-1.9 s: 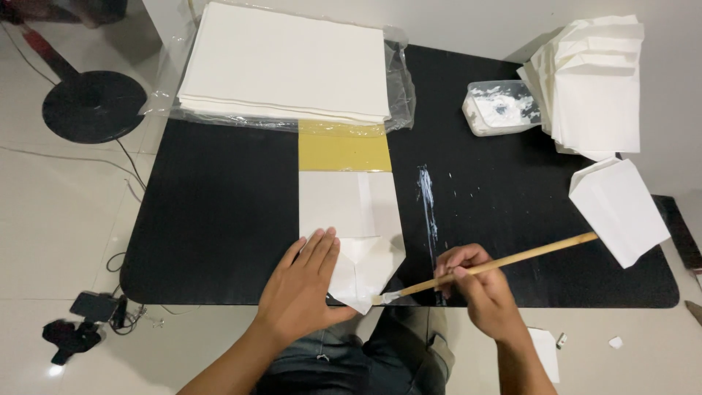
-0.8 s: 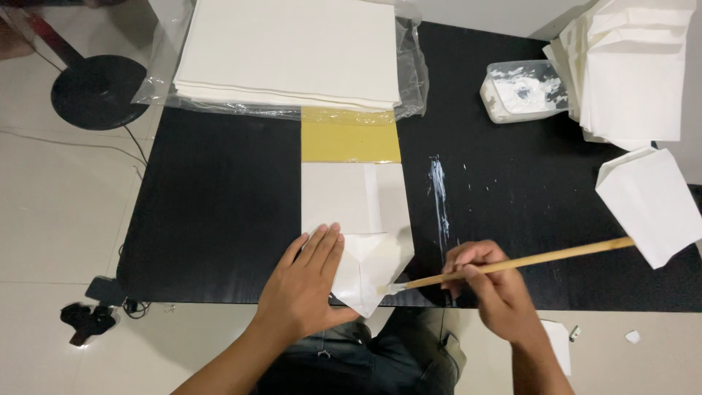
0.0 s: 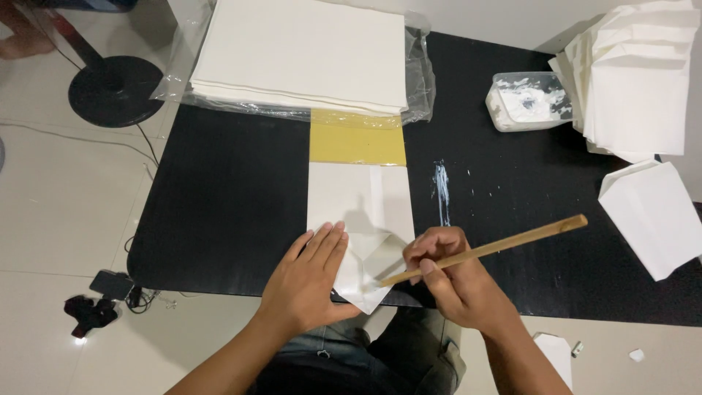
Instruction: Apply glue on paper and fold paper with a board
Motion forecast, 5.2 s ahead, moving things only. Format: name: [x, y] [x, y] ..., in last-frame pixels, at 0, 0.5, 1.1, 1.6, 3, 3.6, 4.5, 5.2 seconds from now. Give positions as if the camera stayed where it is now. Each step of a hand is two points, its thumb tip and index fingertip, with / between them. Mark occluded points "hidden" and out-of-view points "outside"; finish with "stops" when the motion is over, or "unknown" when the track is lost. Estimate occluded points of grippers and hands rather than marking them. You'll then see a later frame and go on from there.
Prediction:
wooden glue brush: [478, 252] [457, 252] [475, 242] [459, 251] [469, 245] [452, 250] [465, 255] [460, 261]
right hand: [428, 263]/[419, 251] [410, 264]/[402, 259] [434, 256]/[429, 251] [419, 265]/[415, 263] [431, 254]/[429, 253] [415, 258]/[411, 254] [422, 261]/[418, 254] [419, 265]/[415, 260]

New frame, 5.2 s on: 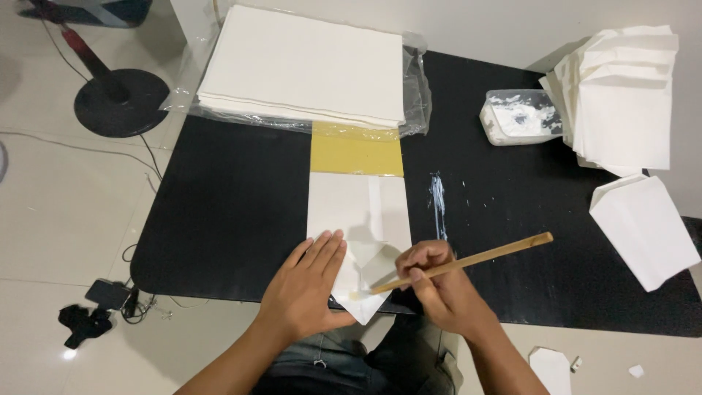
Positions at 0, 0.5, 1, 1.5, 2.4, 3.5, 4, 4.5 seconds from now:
wooden glue brush: [454, 266] [462, 268] [466, 268] [466, 264] [544, 144] [506, 136] stops
left hand: [356, 316]/[345, 243] [358, 317]/[345, 244] [359, 319]/[344, 243] [360, 318]/[345, 243] [366, 294]/[350, 237] [355, 303]/[353, 230] [350, 289]/[355, 222] [353, 266]/[360, 238]
right hand: [415, 270]/[412, 266] [419, 272]/[414, 267] [425, 274]/[420, 267] [432, 273]/[429, 272] [530, 135]/[547, 122] [365, 300]/[396, 240] [364, 290]/[388, 237] [366, 269]/[372, 233]

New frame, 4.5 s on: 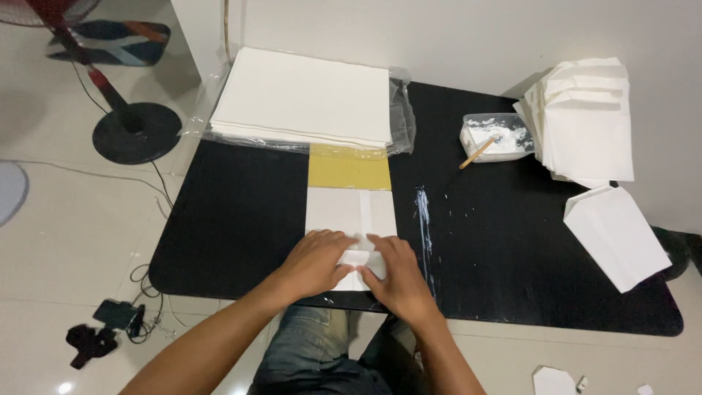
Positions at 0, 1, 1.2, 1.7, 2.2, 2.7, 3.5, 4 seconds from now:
folded white paper bag: [352, 236] [344, 242] [350, 243] [360, 242] [349, 279] [332, 257] [298, 219] [310, 205]
yellow folding board: [350, 172] [350, 172] [347, 174] [352, 175] [357, 203] [353, 213] [373, 198] [393, 204]
left hand: [350, 268]/[356, 244] [325, 289]/[344, 269] [331, 287]/[343, 279] [344, 284]/[356, 276] [306, 316]/[335, 295] [290, 262]/[304, 247] [301, 241]/[287, 232] [326, 206]/[316, 203]
right hand: [362, 271]/[367, 239] [364, 268]/[361, 241] [368, 191]/[386, 176] [374, 173]/[404, 183] [387, 208]/[390, 210] [393, 251]/[376, 229] [387, 247]/[373, 229] [391, 262]/[369, 240]

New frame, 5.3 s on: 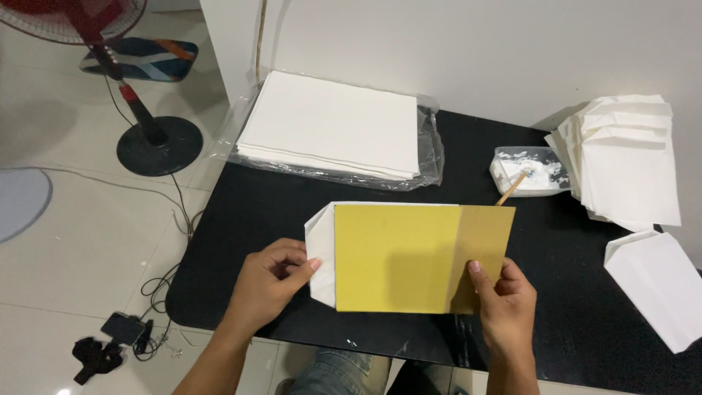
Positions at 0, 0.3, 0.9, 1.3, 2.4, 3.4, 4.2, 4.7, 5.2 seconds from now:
folded white paper bag: [324, 255] [322, 264] [243, 235] [255, 292] [347, 310] [509, 337] [645, 294] stops
yellow folding board: [415, 259] [411, 266] [439, 263] [367, 259] [365, 220] [383, 251] [386, 244] [369, 248] [368, 247]
left hand: [316, 265]/[313, 271] [315, 269]/[311, 277] [172, 239]/[168, 231] [185, 266]/[193, 256] [286, 268]/[288, 279] [393, 334]/[400, 313] [416, 323]/[419, 318] [349, 297]/[344, 275] [348, 291]/[318, 252]
right hand: [476, 264]/[476, 257] [470, 269]/[471, 260] [507, 254]/[516, 248] [384, 209]/[388, 210] [374, 244]/[378, 201] [544, 322]/[543, 313] [677, 286]/[690, 290] [698, 285]/outside [381, 293]/[411, 267]

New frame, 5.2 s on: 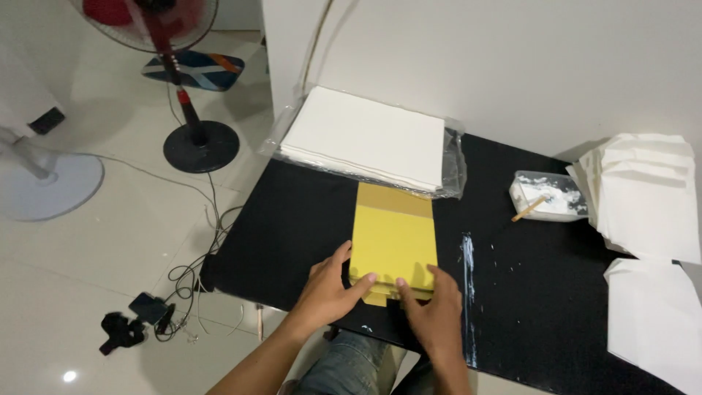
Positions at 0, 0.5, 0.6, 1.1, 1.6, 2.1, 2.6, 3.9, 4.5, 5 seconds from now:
yellow folding board: [393, 241] [402, 282] [411, 279] [409, 267] [387, 301] [390, 256] [391, 248] stops
white paper sheet: hidden hidden hidden hidden hidden hidden hidden [369, 130] [372, 131] [386, 137]
left hand: [373, 275]/[347, 241] [375, 257]/[372, 216] [375, 251]/[373, 208] [369, 236]/[378, 219] [361, 256]/[368, 236] [364, 208]/[367, 194] [377, 215]/[362, 194] [352, 155]/[357, 160] [364, 154]/[365, 162] [370, 134]/[370, 140]
right hand: [401, 284]/[430, 267] [474, 236]/[481, 230] [484, 230]/[491, 225] [492, 240]/[530, 218] [428, 304]/[440, 283] [405, 324]/[417, 283] [402, 297]/[415, 274] [399, 292]/[413, 287] stops

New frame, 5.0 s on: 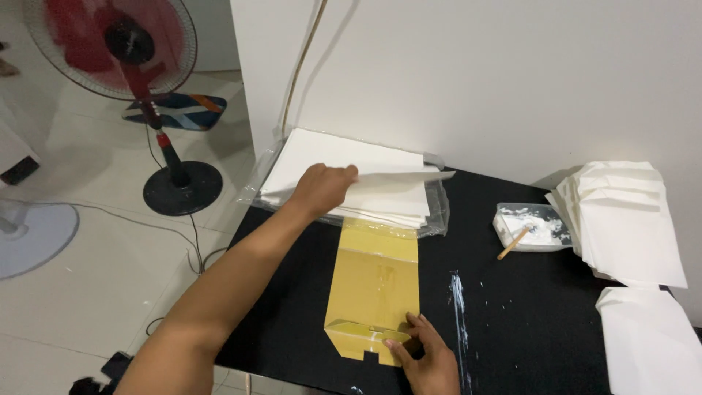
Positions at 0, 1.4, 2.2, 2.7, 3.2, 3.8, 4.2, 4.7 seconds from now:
yellow folding board: [374, 289] [353, 282] stops
white paper sheet: [362, 179] [313, 312] [255, 313] [164, 363] [130, 344] [232, 329] [282, 324] [264, 346]
white paper sheet: hidden [338, 292] [321, 300] [333, 226] [371, 165] [359, 174] [367, 178] [357, 176]
left hand: [345, 178]/[346, 183] [310, 316]/[301, 335] [235, 309]/[235, 331] [75, 333]/[90, 354] [108, 328]/[115, 347] [222, 282]/[209, 299] [261, 272]/[256, 287] [242, 308]/[242, 321]
right hand: [388, 340]/[399, 339] [324, 303]/[363, 255] [327, 301]/[331, 273] [358, 181]/[357, 175] [405, 157]/[414, 159] [392, 191]/[395, 203] [377, 183]/[430, 210] [328, 194]/[363, 170]

